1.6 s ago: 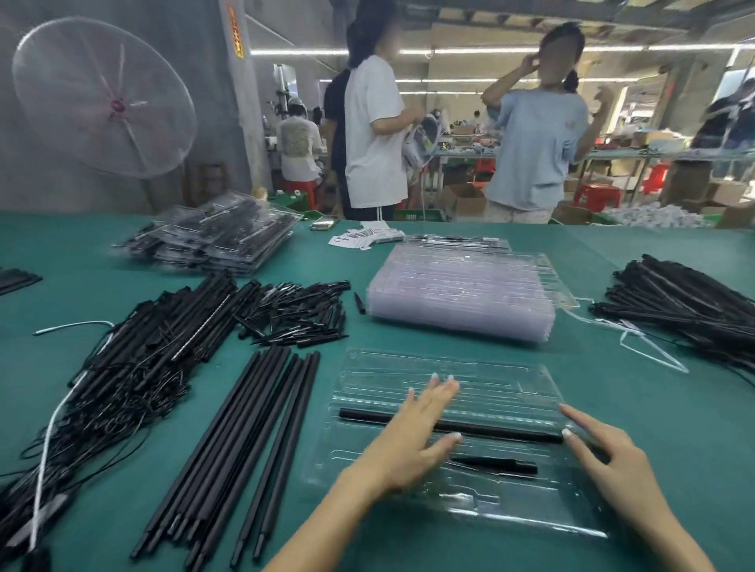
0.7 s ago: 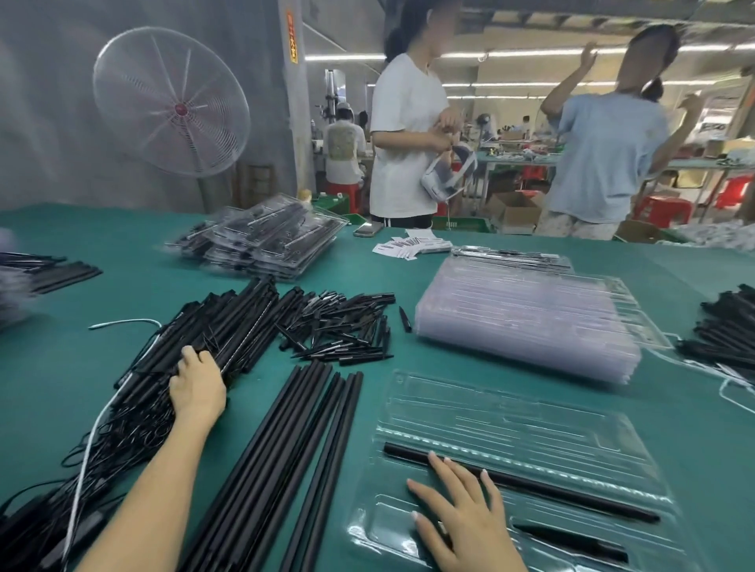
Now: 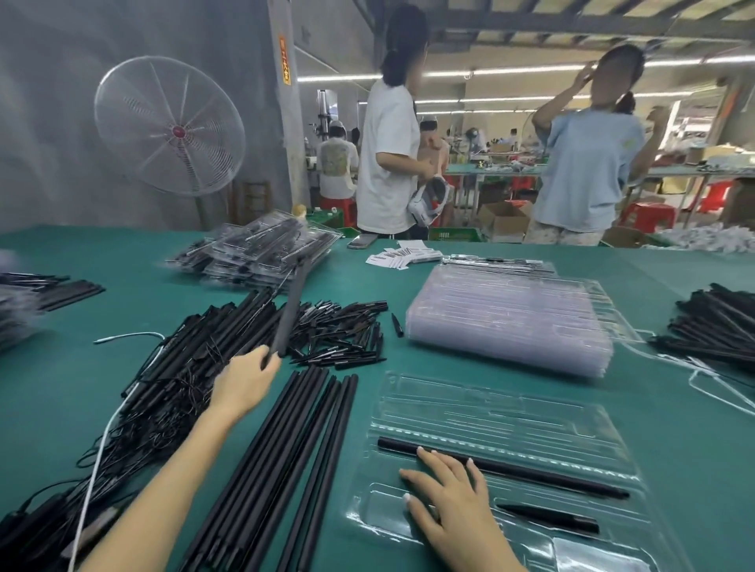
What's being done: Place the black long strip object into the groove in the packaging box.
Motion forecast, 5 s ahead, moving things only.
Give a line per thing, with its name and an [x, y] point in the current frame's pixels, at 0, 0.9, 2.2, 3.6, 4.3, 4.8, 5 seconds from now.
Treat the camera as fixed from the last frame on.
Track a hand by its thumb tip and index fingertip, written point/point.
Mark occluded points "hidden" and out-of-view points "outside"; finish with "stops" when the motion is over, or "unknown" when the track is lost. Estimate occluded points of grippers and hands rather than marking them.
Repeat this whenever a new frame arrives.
black folded light strips with cable: [284, 324] [471, 374] [433, 384] [520, 420] [488, 469] [485, 484] [484, 487]
left hand: [274, 353]/[265, 374] [409, 375]/[392, 382] [430, 304]/[472, 315] [472, 368]/[476, 384] [406, 422]/[394, 433] [413, 469]/[421, 449] [413, 462]/[416, 462]
right hand: [397, 503]/[392, 475] [460, 341]/[462, 326] [576, 423]/[573, 446] [578, 451]/[579, 459] [570, 529]/[550, 482] [577, 535]/[564, 514] [578, 540]/[564, 531]

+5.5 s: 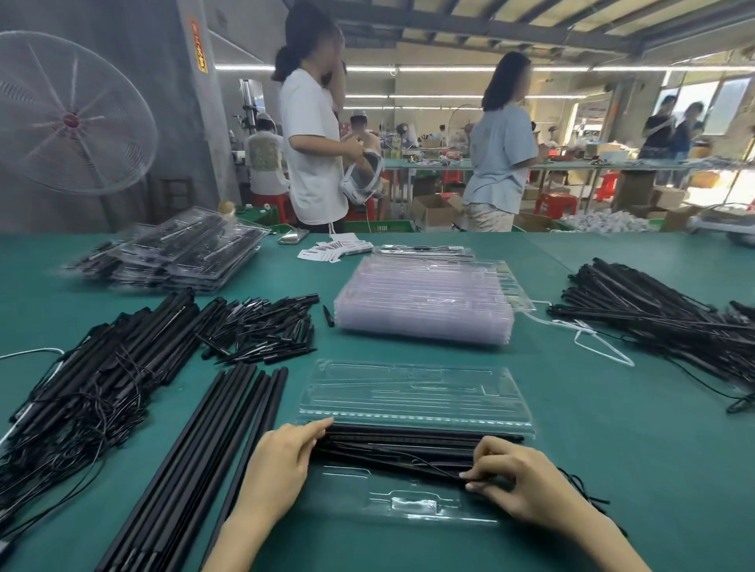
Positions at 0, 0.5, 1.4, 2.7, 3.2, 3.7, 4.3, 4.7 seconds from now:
left hand: [311, 434]/[332, 413] [315, 437]/[335, 428] [323, 439]/[306, 393] [413, 446]/[423, 406] [418, 461]/[432, 431] unknown
right hand: [465, 488]/[469, 486] [461, 475]/[447, 457] [467, 454]/[460, 456] [506, 461]/[488, 461] [553, 492]/[545, 460] unknown

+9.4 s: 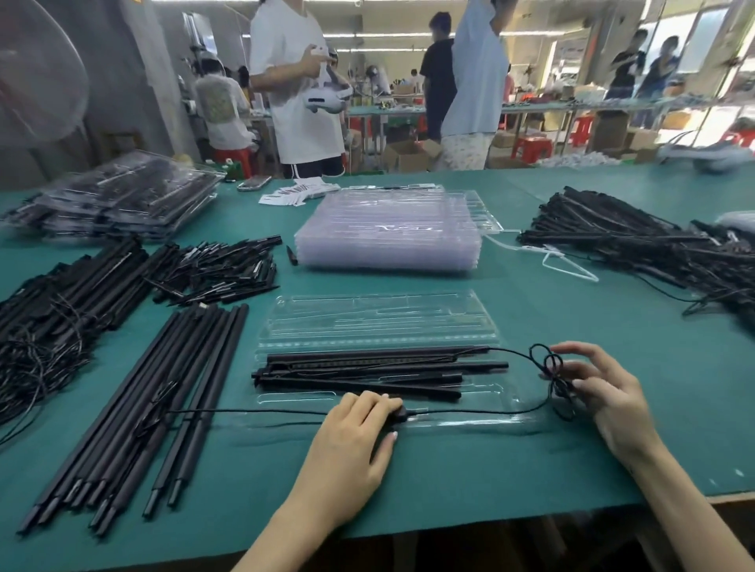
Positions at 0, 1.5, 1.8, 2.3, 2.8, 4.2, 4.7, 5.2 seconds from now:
left hand: [399, 429]/[407, 403] [440, 402]/[435, 348] [439, 399]/[435, 347] [438, 399]/[434, 350] [438, 399]/[434, 349] [433, 388]/[432, 349] [441, 385]/[432, 349] [459, 387]/[438, 329]
right hand: [573, 385]/[551, 358] [530, 380]/[527, 368] [531, 377]/[533, 364] [540, 366]/[517, 364] [546, 393]/[518, 353] [456, 399]/[449, 397] [480, 410]/[461, 402] [479, 406]/[474, 396]

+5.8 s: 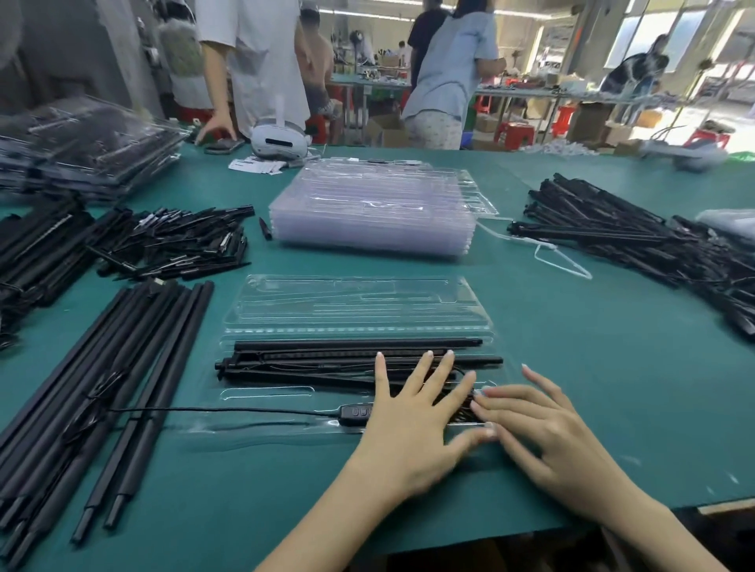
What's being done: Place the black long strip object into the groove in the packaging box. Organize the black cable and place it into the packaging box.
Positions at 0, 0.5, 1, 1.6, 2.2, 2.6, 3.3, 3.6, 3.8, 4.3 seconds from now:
clear plastic clamshell box: [357, 354] [357, 354] [357, 354] [366, 353] [360, 378] [354, 380] [355, 381] [357, 383] [360, 384] [357, 389]
left hand: [486, 424]/[474, 362] [470, 416]/[466, 359] [459, 448]/[448, 413] [460, 457]/[454, 431] [464, 429]/[465, 371] [464, 432]/[464, 363] [353, 327]/[360, 291] [338, 361]/[345, 321] [336, 358]/[348, 320] [403, 351]/[412, 310]
right hand: [492, 416]/[472, 406] [473, 416]/[460, 402] [481, 421]/[461, 406] [469, 269]/[481, 265] [489, 371]/[474, 342] [432, 423]/[421, 370] [420, 436]/[408, 348] [427, 405]/[408, 354] [399, 377]/[386, 333] [401, 382]/[402, 321]

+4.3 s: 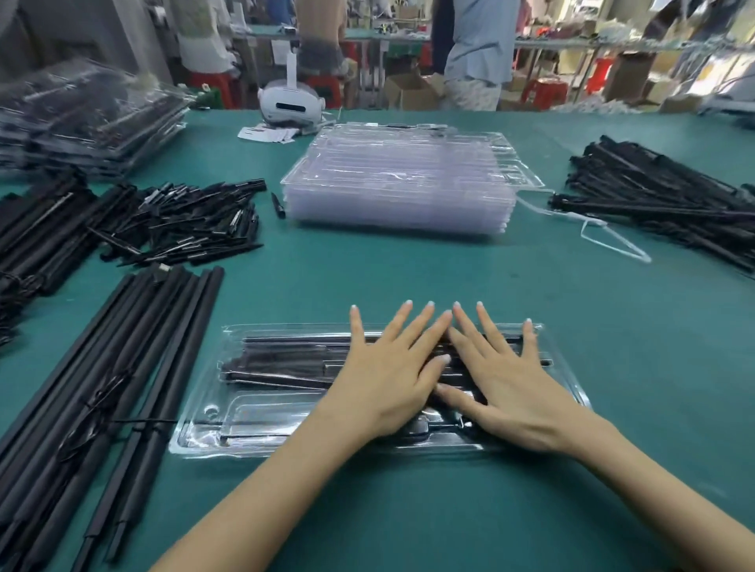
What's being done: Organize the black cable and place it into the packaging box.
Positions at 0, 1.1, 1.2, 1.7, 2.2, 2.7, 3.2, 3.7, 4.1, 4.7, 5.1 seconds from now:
clear plastic clamshell box: [383, 389] [380, 393] [379, 393] [385, 394] [383, 392] [387, 391] [392, 380] [399, 358] [381, 346] [386, 355] [388, 353]
black folded light strips with cable: [366, 372] [375, 378] [375, 378] [384, 383] [381, 383] [383, 377] [382, 373] [375, 355] [362, 349] [364, 361] [366, 361]
left hand: [439, 352]/[448, 303] [479, 379]/[487, 323] [478, 379]/[487, 325] [483, 384]/[495, 330] [479, 382]/[485, 326] [476, 358]/[482, 310] [362, 333]/[352, 319] [396, 328]/[343, 324] [376, 315]/[374, 323] [362, 320]/[363, 324] [364, 319]/[367, 321]
right hand: [438, 391]/[437, 316] [559, 411]/[587, 432] [554, 407]/[575, 433] [569, 411]/[595, 447] [571, 398]/[573, 432] [568, 402]/[593, 444] [568, 397]/[574, 434] [507, 322]/[501, 301] [420, 297]/[420, 296] [396, 305]/[402, 317] [401, 307]/[408, 313]

